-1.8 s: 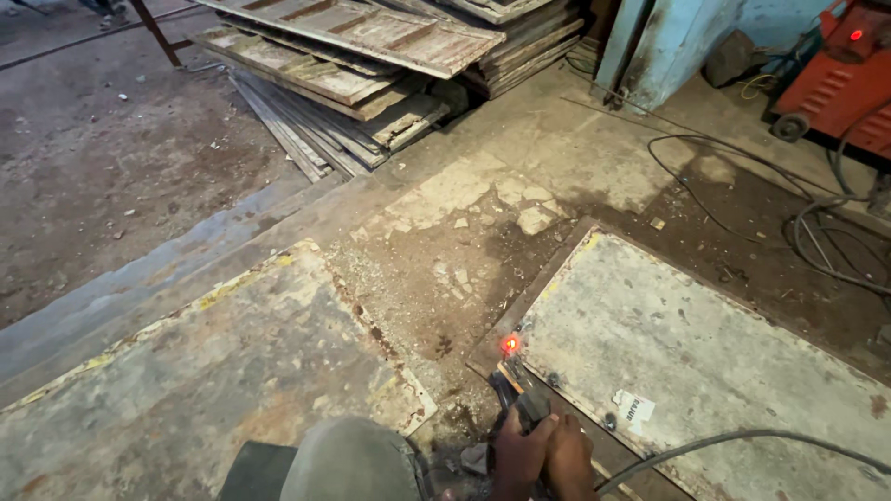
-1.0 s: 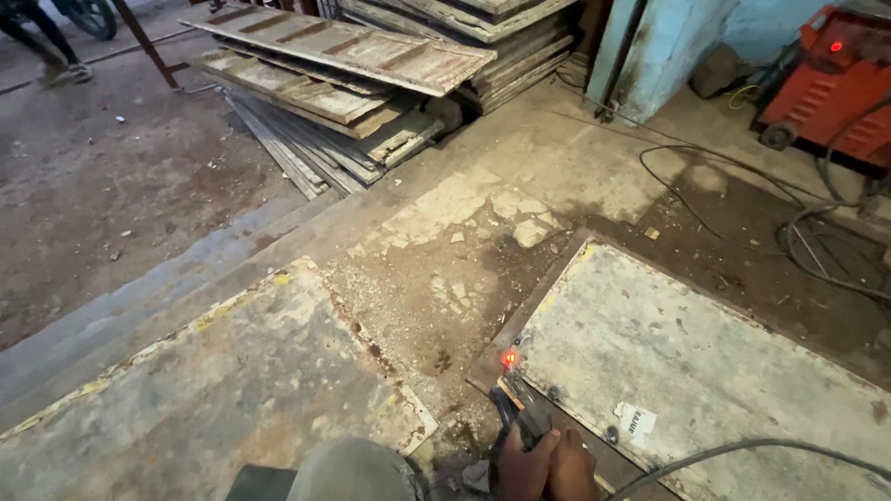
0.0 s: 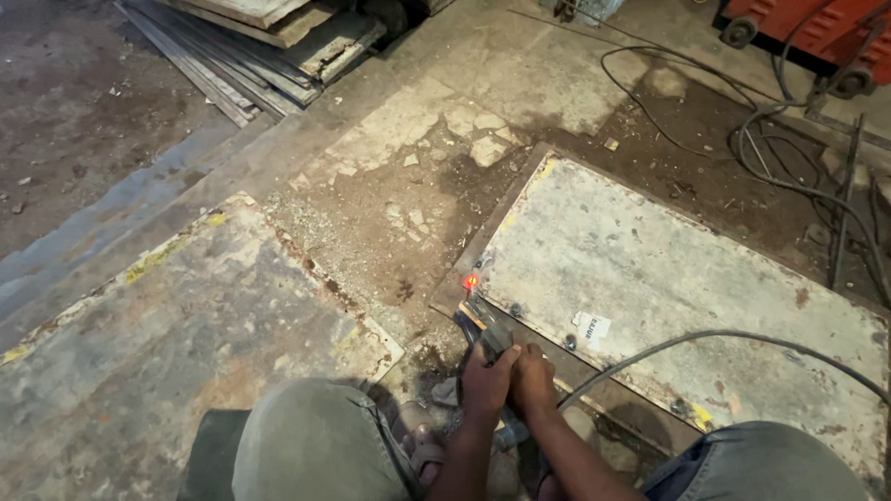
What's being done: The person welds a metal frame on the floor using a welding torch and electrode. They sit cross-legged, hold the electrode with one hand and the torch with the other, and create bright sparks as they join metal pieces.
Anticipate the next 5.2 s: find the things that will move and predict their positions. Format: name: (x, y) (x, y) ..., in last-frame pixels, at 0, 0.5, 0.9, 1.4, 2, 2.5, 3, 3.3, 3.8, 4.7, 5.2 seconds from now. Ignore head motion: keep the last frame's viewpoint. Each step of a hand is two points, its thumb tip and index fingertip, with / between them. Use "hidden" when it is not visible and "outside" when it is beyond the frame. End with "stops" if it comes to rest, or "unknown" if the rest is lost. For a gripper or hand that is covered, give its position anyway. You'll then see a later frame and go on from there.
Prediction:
left hand: (515, 348)/(505, 335) (515, 347)/(505, 333) (510, 347)/(503, 329) (516, 346)/(502, 333) (519, 350)/(487, 334) (513, 347)/(500, 333) (514, 351)/(490, 338) (511, 348)/(491, 331) (511, 348)/(502, 331) (510, 348)/(502, 336) (510, 350)/(484, 332)
right hand: (510, 364)/(514, 331) (506, 364)/(514, 332) (503, 363)/(511, 342) (512, 357)/(516, 328) (514, 352)/(517, 347) (504, 364)/(514, 328) (493, 364)/(520, 331) (497, 360)/(514, 328) (501, 361)/(514, 326) (501, 363)/(515, 329) (492, 362)/(508, 340)

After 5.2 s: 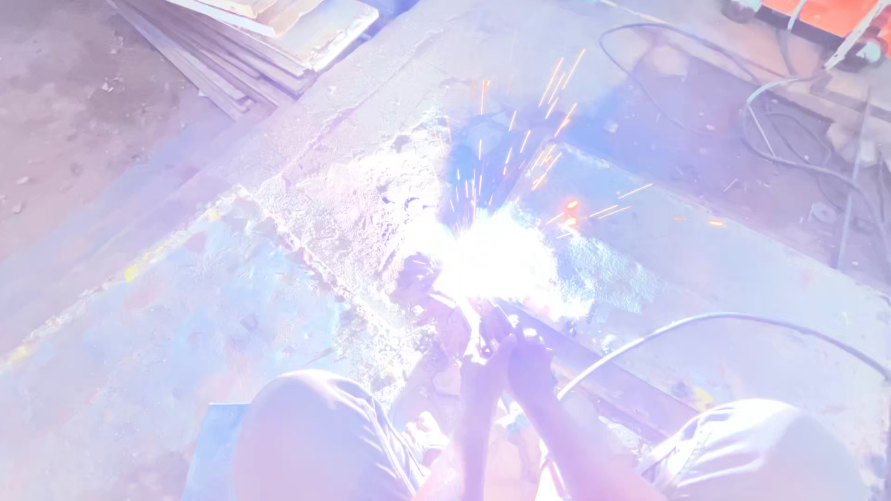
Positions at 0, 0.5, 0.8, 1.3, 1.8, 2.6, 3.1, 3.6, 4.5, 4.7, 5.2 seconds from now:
black and orange welding electrode holder with electrode: (493, 321) (492, 323) (492, 322) (490, 320) (491, 323) (487, 320) (500, 312) (495, 309) (517, 300) (510, 304) (505, 305)
left hand: (510, 339)/(484, 322) (511, 337)/(501, 322) (511, 339)/(488, 328) (509, 338)/(491, 322) (510, 343)/(474, 331) (508, 336)/(486, 322) (511, 334)/(493, 320) (479, 316)/(465, 320) (503, 323)/(497, 332) (506, 325)/(503, 348) (504, 334)/(499, 344)
right hand: (493, 352)/(508, 329) (499, 348)/(516, 315) (492, 349)/(508, 327) (500, 349)/(515, 315) (486, 351)/(512, 319) (497, 347)/(510, 316) (493, 338)/(506, 318) (487, 321)/(506, 308) (504, 319)/(522, 310) (493, 323)/(511, 313) (503, 327)/(509, 317)

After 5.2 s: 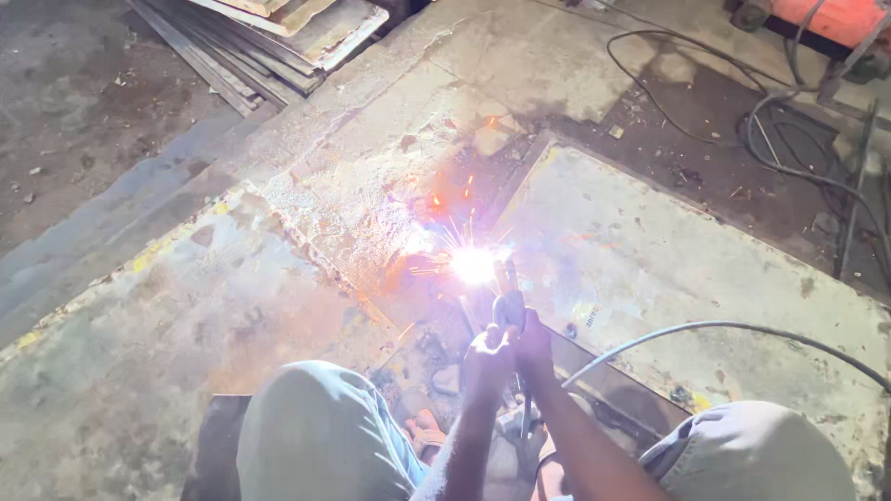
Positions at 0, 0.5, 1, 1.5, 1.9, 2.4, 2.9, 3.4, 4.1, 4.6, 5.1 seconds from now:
right hand: (508, 325)/(515, 315) (513, 319)/(518, 315) (517, 319)/(513, 320) (508, 321)/(519, 314) (503, 324)/(514, 317) (526, 308)/(511, 319) (494, 331)/(500, 312) (493, 326)/(518, 316) (512, 312)/(508, 324) (509, 318)/(519, 308) (512, 321)/(521, 308)

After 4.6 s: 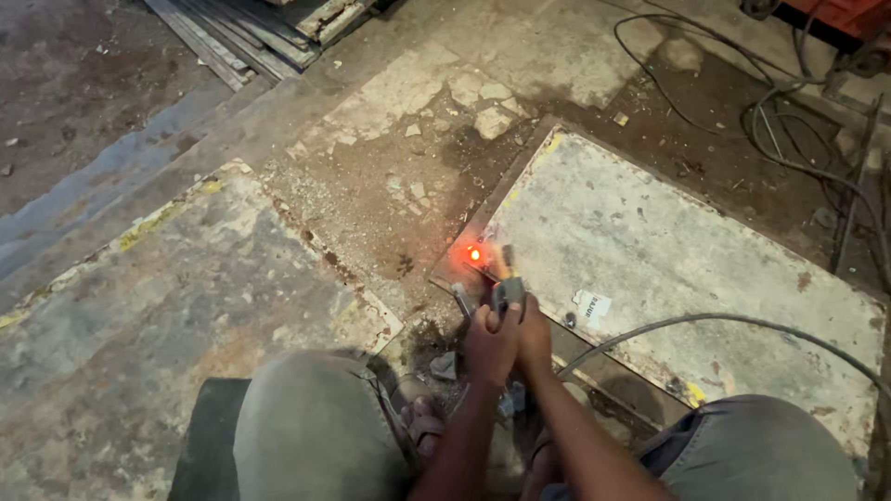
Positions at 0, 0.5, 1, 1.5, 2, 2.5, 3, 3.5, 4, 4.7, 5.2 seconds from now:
black and orange welding electrode holder with electrode: (511, 291) (510, 292) (512, 292) (513, 291) (511, 292) (511, 293) (508, 293) (511, 292) (530, 277) (556, 296) (556, 297)
left hand: (515, 307)/(503, 323) (517, 312)/(498, 334) (516, 313)/(496, 321) (517, 310)/(498, 331) (516, 311)/(492, 311) (518, 311)/(484, 308) (519, 323)/(491, 322) (520, 315)/(493, 319) (529, 310)/(505, 304) (501, 266)/(504, 295) (522, 308)/(511, 331)
right hand: (509, 307)/(519, 297) (512, 309)/(521, 296) (514, 310)/(517, 305) (512, 305)/(518, 298) (507, 311)/(516, 299) (498, 315)/(518, 300) (503, 321)/(510, 305) (499, 316)/(515, 313) (521, 298)/(536, 287) (571, 291)/(542, 317) (531, 300)/(543, 315)

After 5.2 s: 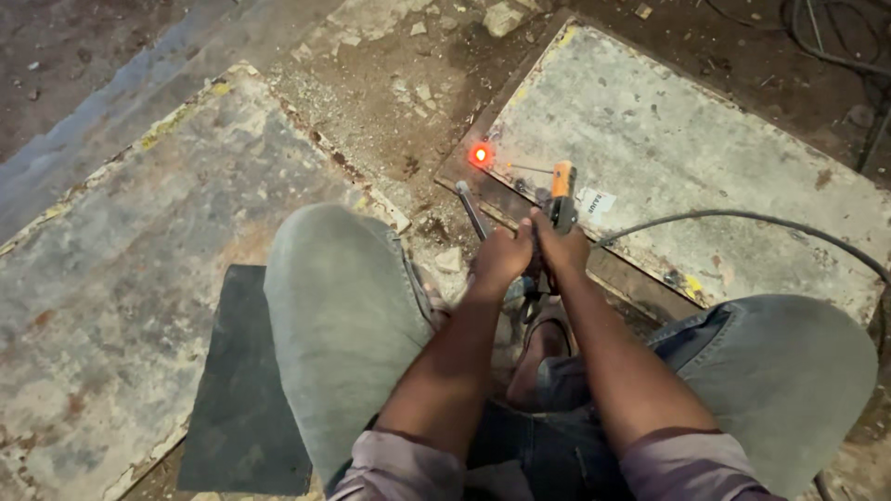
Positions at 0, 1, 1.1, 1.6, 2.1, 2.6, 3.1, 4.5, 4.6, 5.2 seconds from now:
black and orange welding electrode holder with electrode: (561, 209) (681, 283) (681, 289) (774, 337) (770, 344) outside (851, 403) (817, 418) (802, 429) (752, 412)
left hand: (526, 220)/(515, 245) (654, 287)/(643, 291) (653, 291)/(644, 307) (703, 326)/(670, 326) (686, 344)/(665, 341) (778, 384)/(747, 385) (768, 398)/(754, 373) (768, 402)/(780, 396) (772, 411)/(786, 407) (709, 396)/(721, 397)
right hand: (535, 212)/(547, 229) (656, 288)/(687, 300) (651, 307)/(681, 319) (769, 316)/(750, 315) (759, 321)/(738, 333) outside (816, 379)/(825, 396) (776, 385)/(764, 403) (775, 379)/(763, 396) (783, 372)/(772, 391)

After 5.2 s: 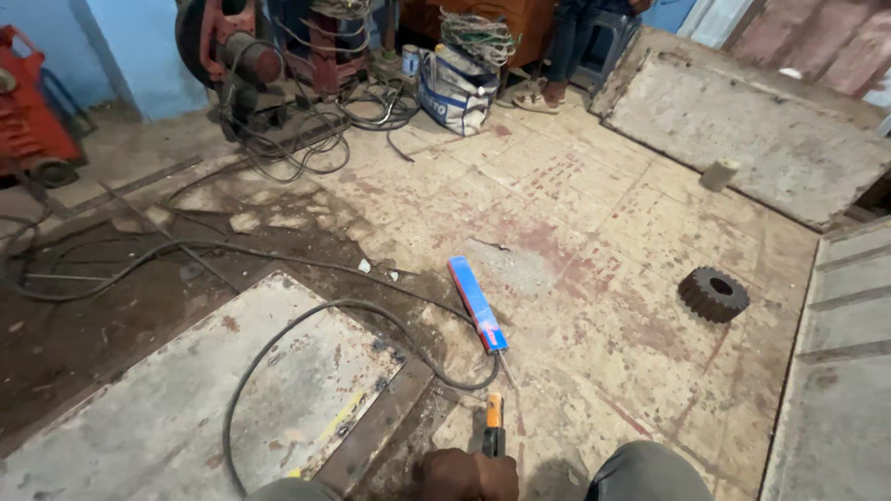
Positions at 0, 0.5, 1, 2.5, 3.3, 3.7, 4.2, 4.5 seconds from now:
black and orange welding electrode holder with electrode: (493, 438) (489, 411) (488, 434) (414, 352) (412, 353) (414, 352) (408, 356) (404, 356)
left hand: (484, 485)/(483, 464) (459, 482)/(458, 465) (463, 488)/(462, 472) (408, 397)/(402, 396) (422, 404)/(401, 387) (415, 406)/(398, 391) (409, 410)/(395, 400) (405, 418)/(394, 410)
right hand: (458, 401)/(472, 405) (469, 448)/(486, 454) (478, 447)/(503, 454) (402, 374)/(419, 357) (396, 377)/(422, 358) (398, 374)/(420, 361) (399, 379)/(411, 347) (393, 385)/(408, 344)

